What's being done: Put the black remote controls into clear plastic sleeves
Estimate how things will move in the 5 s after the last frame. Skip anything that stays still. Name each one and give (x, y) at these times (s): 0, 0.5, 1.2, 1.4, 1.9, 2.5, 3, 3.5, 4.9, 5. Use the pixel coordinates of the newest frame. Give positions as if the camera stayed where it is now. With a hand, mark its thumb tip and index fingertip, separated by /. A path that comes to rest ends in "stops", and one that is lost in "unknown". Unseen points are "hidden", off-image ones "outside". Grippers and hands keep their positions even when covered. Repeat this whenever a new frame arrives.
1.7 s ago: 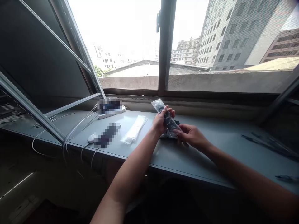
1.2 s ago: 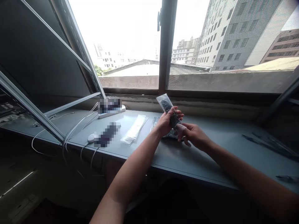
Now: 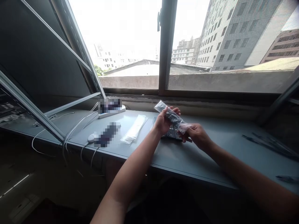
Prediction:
black remote control: (171, 116) (170, 115) (171, 114) (171, 115) (172, 115) (171, 114) (174, 116) (179, 121) (175, 116) (176, 118)
clear plastic sleeve: (171, 117) (171, 116) (172, 116) (173, 117) (174, 117) (174, 116) (175, 118) (179, 122) (176, 118) (177, 119)
left hand: (168, 106)/(172, 107) (170, 107)/(174, 105) (168, 107)/(170, 104) (167, 107)/(171, 105) (170, 109)/(173, 108) (172, 109)/(173, 107) (176, 112)/(180, 109) (183, 119)/(191, 117) (181, 116)/(180, 112) (181, 116)/(181, 114)
right hand: (179, 125)/(180, 135) (177, 125)/(178, 135) (177, 125)/(180, 135) (177, 126)/(180, 136) (179, 122)/(177, 131) (185, 116)/(178, 125) (176, 132)/(174, 138) (176, 134)/(175, 133) unknown

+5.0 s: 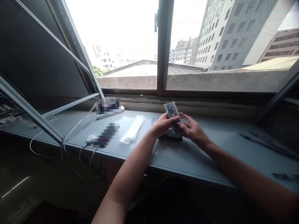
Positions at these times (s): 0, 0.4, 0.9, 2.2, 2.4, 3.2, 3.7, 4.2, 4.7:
black remote control: (174, 118) (185, 120) (183, 127) (181, 123) (181, 123) (181, 123) (181, 123) (181, 123) hidden
clear plastic sleeve: (175, 119) (185, 120) (183, 127) (181, 123) (181, 123) (181, 123) (181, 123) (181, 123) hidden
clear plastic sleeve: hidden hidden hidden hidden hidden (139, 126) (139, 126) (140, 124) (180, 120)
left hand: (179, 116)/(179, 114) (174, 113)/(173, 114) (178, 123)/(179, 120) (173, 124)/(175, 122) (172, 122)/(174, 121) (156, 119)/(149, 120) (155, 118)/(149, 120) (154, 116)/(149, 112) (180, 117)/(179, 114)
right hand: (178, 122)/(179, 114) (185, 120)/(183, 115) (187, 129)/(182, 124) (175, 143)/(170, 130) (176, 136)/(172, 128) (175, 139)/(171, 134) (175, 139)/(171, 134) (175, 140)/(171, 134) (175, 132)/(171, 129)

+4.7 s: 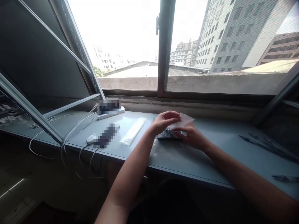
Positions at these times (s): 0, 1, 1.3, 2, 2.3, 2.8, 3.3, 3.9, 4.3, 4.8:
clear plastic sleeve: (180, 121) (167, 115) (163, 113) (165, 114) (166, 115) (166, 114) (168, 114) (160, 116) (163, 116) (160, 116)
left hand: (180, 119)/(179, 116) (166, 107)/(172, 110) (173, 113)/(175, 113) (164, 108)/(170, 110) (164, 108)/(170, 109) (164, 108)/(169, 110) (175, 112)/(176, 113) (157, 107)/(156, 108) stops
right hand: (175, 133)/(171, 130) (182, 124)/(180, 125) (183, 123)/(179, 120) (178, 128)/(174, 123) (176, 132)/(173, 118) (174, 136)/(172, 117) (173, 136)/(171, 117) (174, 136)/(171, 120) stops

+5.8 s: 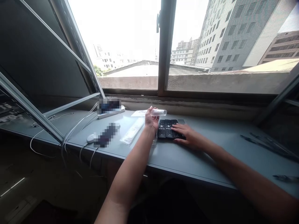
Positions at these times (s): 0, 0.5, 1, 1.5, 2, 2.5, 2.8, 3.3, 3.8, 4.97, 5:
black remote control: (176, 129) (181, 123) (181, 117) (178, 114) (188, 116) (187, 118) (185, 120) (187, 119) stops
right hand: (174, 140)/(169, 130) (182, 123)/(177, 121) (187, 119)/(188, 114) (185, 123)/(181, 117) (185, 127)/(181, 120) (189, 116)/(182, 119) (186, 119)/(185, 119) (189, 117)/(182, 117) stops

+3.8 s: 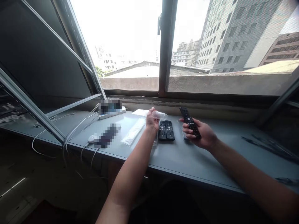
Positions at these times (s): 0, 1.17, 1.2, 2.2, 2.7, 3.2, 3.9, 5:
black remote control: (190, 123) (188, 122) (188, 122) (189, 125) (186, 126) (188, 121) (187, 124) (176, 126)
right hand: (190, 119)/(183, 118) (189, 119)/(183, 119) (189, 118)/(183, 119) (188, 120)/(182, 120) (184, 124)/(181, 125) (181, 128)/(179, 122) (180, 130)/(175, 124) (178, 129)/(180, 135)

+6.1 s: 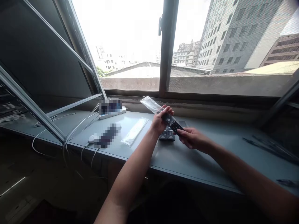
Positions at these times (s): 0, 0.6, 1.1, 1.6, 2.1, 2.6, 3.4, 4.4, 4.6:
black remote control: (173, 124) (173, 121) (172, 124) (172, 120) (171, 120) (166, 125) (168, 119) (167, 119) (166, 121)
clear plastic sleeve: (155, 108) (159, 108) (158, 110) (163, 108) (162, 111) (160, 119) (168, 119) (169, 120) (168, 123)
left hand: (167, 109)/(165, 105) (173, 111)/(172, 108) (161, 107)/(164, 107) (170, 108)/(173, 109) (171, 109)/(173, 109) (159, 107)/(158, 107) (170, 108)/(171, 109) (166, 107)/(168, 108) (161, 107)/(163, 107)
right hand: (177, 129)/(174, 135) (178, 127)/(179, 134) (176, 130)/(177, 138) (177, 128)/(175, 129) (177, 129)/(176, 132) (174, 136)/(171, 134) (173, 132)/(176, 138) (175, 132)/(176, 138) (176, 133)/(176, 139)

